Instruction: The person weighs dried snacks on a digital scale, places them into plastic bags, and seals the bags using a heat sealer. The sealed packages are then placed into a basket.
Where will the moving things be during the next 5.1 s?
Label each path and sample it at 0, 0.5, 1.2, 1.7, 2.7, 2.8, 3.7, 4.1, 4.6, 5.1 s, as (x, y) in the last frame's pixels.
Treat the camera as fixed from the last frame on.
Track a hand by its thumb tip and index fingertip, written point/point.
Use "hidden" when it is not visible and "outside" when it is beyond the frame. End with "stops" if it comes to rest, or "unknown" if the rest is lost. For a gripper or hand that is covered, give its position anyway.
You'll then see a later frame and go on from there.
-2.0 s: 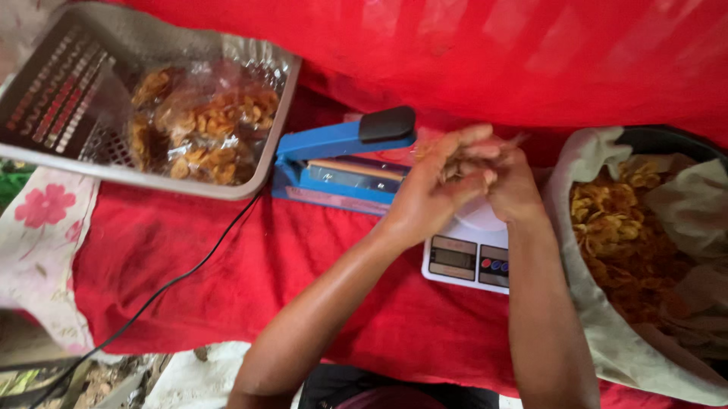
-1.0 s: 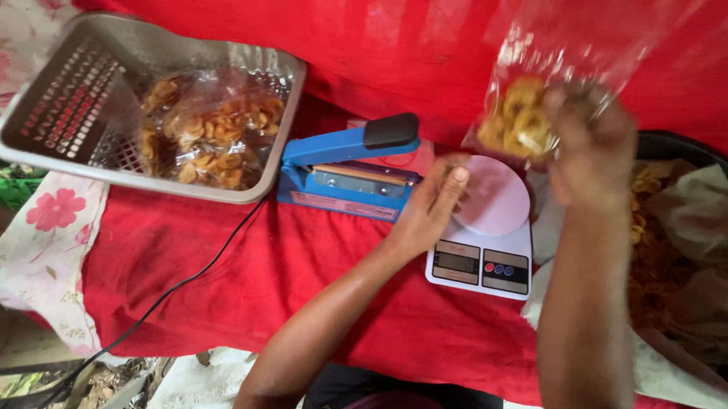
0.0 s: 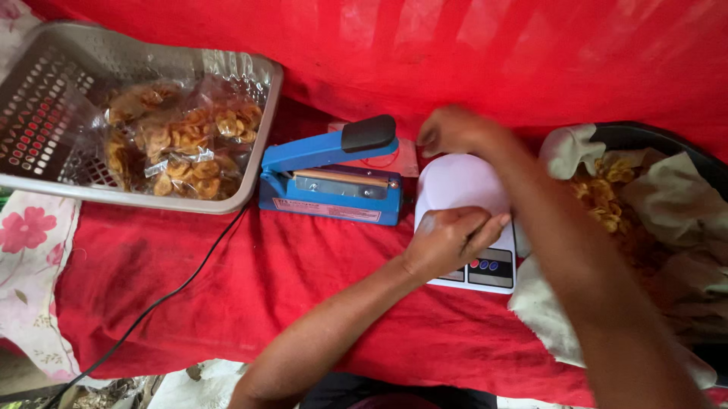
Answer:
open clear plastic bag: hidden (412, 156) (495, 116) (497, 185) (539, 172) (544, 155) (556, 152) (569, 158) (567, 153) (573, 142)
single banana chip: hidden hidden hidden hidden hidden hidden hidden (621, 182) (597, 148) (564, 172)
left hand: (504, 223)/(480, 235) (493, 222)/(468, 238) (482, 190)/(462, 159) (494, 137)/(460, 163) (535, 158)/(524, 155) (545, 156)/(546, 145) (545, 174)/(536, 167) (549, 180)/(538, 162) (542, 184)/(535, 169) (537, 191)/(547, 163)
right hand: (426, 155)/(420, 144) (418, 153)/(418, 140) (556, 97)/(534, 115) (600, 100)/(575, 98) (579, 148)/(601, 101) (576, 141)/(580, 126) (634, 145)/(622, 123) (628, 199)/(629, 202) (627, 141)/(618, 136) (609, 149)/(608, 140)

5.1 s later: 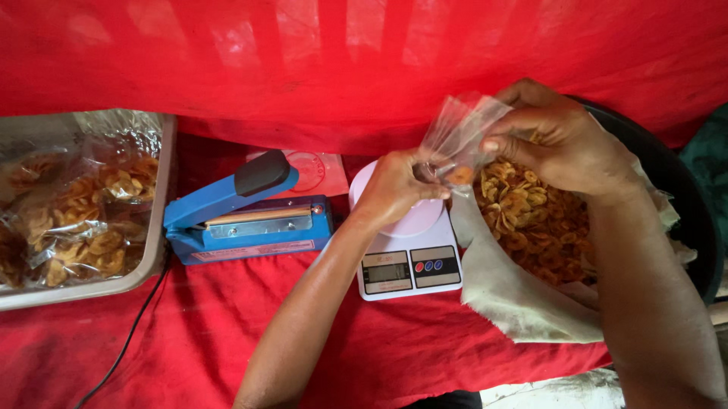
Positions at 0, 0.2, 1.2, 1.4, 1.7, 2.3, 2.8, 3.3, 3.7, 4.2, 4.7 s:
open clear plastic bag: (460, 145) (460, 138) (465, 129) (463, 127) (460, 131) (463, 144) (458, 132) (461, 131) (459, 134) (465, 145) (464, 146)
single banana chip: (460, 175) (450, 178) (444, 168) (443, 167) hidden hidden hidden hidden hidden hidden hidden
single banana chip: hidden hidden hidden hidden hidden (495, 112) (412, 163) (414, 163) (413, 164) hidden hidden
pinch of banana chips: hidden hidden hidden hidden hidden hidden hidden hidden (521, 154) (533, 100) (442, 165)
left hand: (445, 195)/(447, 167) (444, 192)/(448, 162) (437, 178)/(441, 158) (435, 179)/(439, 158) (432, 179)/(436, 156) (436, 189)/(443, 165) (432, 179)/(436, 156) (435, 180)/(435, 160) (435, 181)/(435, 161) (440, 190)/(443, 168) (443, 185)/(448, 161)
right hand: (486, 150)/(484, 141) (513, 163)/(506, 133) (520, 205)/(524, 191) (521, 203)/(526, 196) (524, 197)/(527, 187) (508, 123)/(514, 114) (538, 153)/(535, 140) (504, 204)/(498, 182) (529, 167)/(536, 160) (532, 104)/(537, 96) (508, 165)/(499, 144)

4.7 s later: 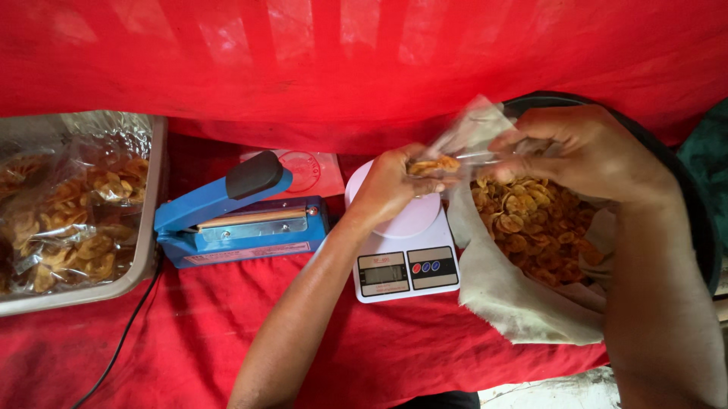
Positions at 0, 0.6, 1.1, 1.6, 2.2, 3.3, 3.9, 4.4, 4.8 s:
open clear plastic bag: (460, 145) (475, 140) (467, 142) (470, 143) (468, 141) (461, 139) stops
pinch of banana chips: hidden hidden hidden hidden hidden hidden (496, 176) (538, 69) (498, 96)
left hand: (438, 185)/(444, 161) (448, 193)/(450, 175) (448, 194)/(452, 165) (446, 192)/(448, 168) (441, 189)/(443, 166) (440, 187)/(439, 164) (438, 185)/(440, 164) stops
right hand: (505, 166)/(495, 144) (519, 132)/(523, 119) (509, 146)/(508, 124) (534, 203)/(537, 195) (531, 212)/(537, 205) (521, 171)/(506, 166) (509, 184)/(502, 167) (545, 80)/(559, 52) (507, 106)/(512, 79)

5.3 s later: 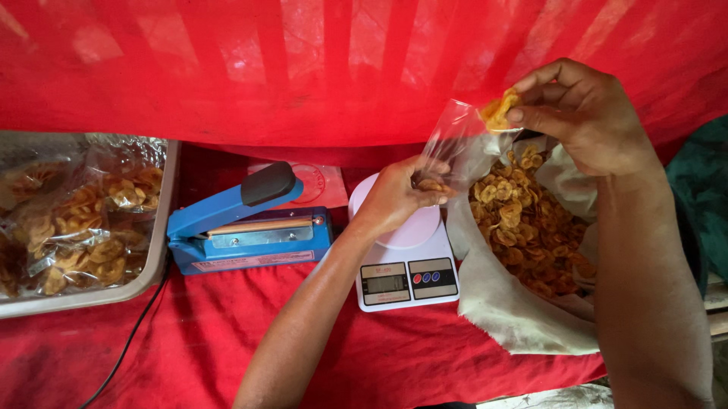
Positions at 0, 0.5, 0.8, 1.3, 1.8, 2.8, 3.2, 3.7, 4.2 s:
open clear plastic bag: (457, 148) (456, 148) (458, 144) (465, 157) (456, 137) (454, 140) (458, 147) (475, 139) (458, 147)
pinch of banana chips: (499, 111) (496, 111) (456, 165) (459, 169) (437, 165) hidden hidden hidden hidden
pinch of banana chips: hidden hidden hidden hidden hidden (513, 161) (511, 99) (483, 161) (456, 176)
left hand: (442, 197)/(446, 172) (440, 195)/(446, 169) (444, 194)/(442, 169) (445, 205)/(439, 149) (449, 185)/(450, 165) (440, 188)/(443, 167) (445, 198)/(447, 176) (454, 209)/(457, 167) (451, 197)/(454, 170)
right hand: (517, 110)/(517, 92) (511, 106)/(515, 89) (510, 106)/(499, 108) (496, 131)/(497, 129) (539, 98)/(563, 74) (529, 160)/(523, 154) (535, 103)/(542, 85) (511, 130)/(510, 116) (499, 115)/(509, 76)

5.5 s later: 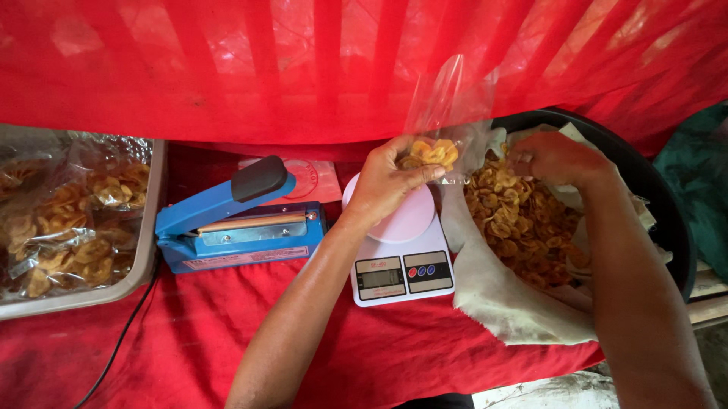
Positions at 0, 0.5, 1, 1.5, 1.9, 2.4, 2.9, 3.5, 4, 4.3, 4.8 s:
open clear plastic bag: (446, 125) (456, 133) (455, 124) (455, 125) (457, 130) (468, 140) (464, 139) (465, 127) (451, 130) stops
pinch of banana chips: hidden (522, 68) (445, 152) (445, 151) hidden hidden hidden hidden hidden hidden hidden
pinch of banana chips: hidden hidden hidden hidden (524, 170) (555, 61) (476, 155) hidden hidden hidden hidden
left hand: (441, 171)/(435, 148) (443, 183)/(440, 160) (455, 175)/(448, 142) (451, 174)/(444, 143) (447, 177)/(440, 158) (452, 189)/(447, 159) (452, 186)/(448, 164) (444, 186)/(406, 115) (448, 180)/(447, 149) (449, 173)/(444, 147) (453, 175)/(446, 155)
right hand: (508, 171)/(515, 164) (547, 69)/(558, 50) (546, 167)/(529, 148) (517, 195)/(516, 199) (536, 181)/(536, 169) (575, 68)/(568, 58) (526, 135)/(508, 120) (503, 102)/(507, 87) (534, 102)/(533, 42) (513, 231)/(510, 199) (515, 183)/(514, 174)

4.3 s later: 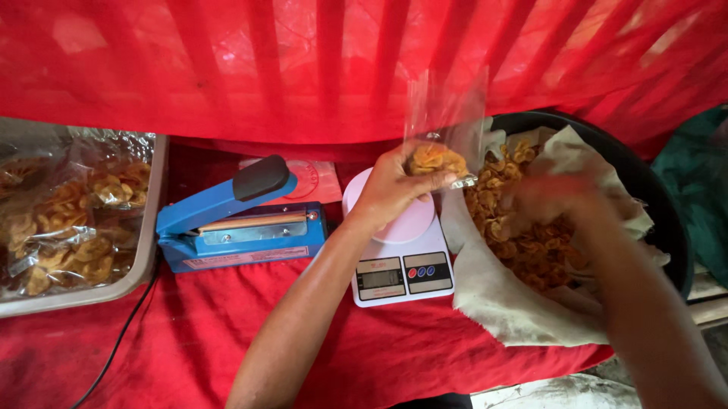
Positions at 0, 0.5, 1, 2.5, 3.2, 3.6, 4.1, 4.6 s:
open clear plastic bag: (446, 132) (449, 134) (451, 136) (454, 138) (456, 146) (458, 150) (460, 146) (458, 153)
pinch of banana chips: hidden hidden hidden hidden (573, 120) (514, 121) (501, 84) (480, 136)
left hand: (450, 176)/(445, 150) (454, 178)/(447, 159) (454, 179)/(448, 160) (455, 183)/(448, 162) (454, 190)/(452, 167) (452, 195)/(450, 172) (452, 195)/(451, 170) (455, 193)/(453, 166)
right hand: (512, 235)/(509, 203) (514, 187)/(513, 179) (512, 210)/(507, 187) (500, 207)/(493, 183) (575, 105)/(570, 97) (511, 112)/(508, 88) (505, 73)/(497, 51) (477, 123)/(469, 96)

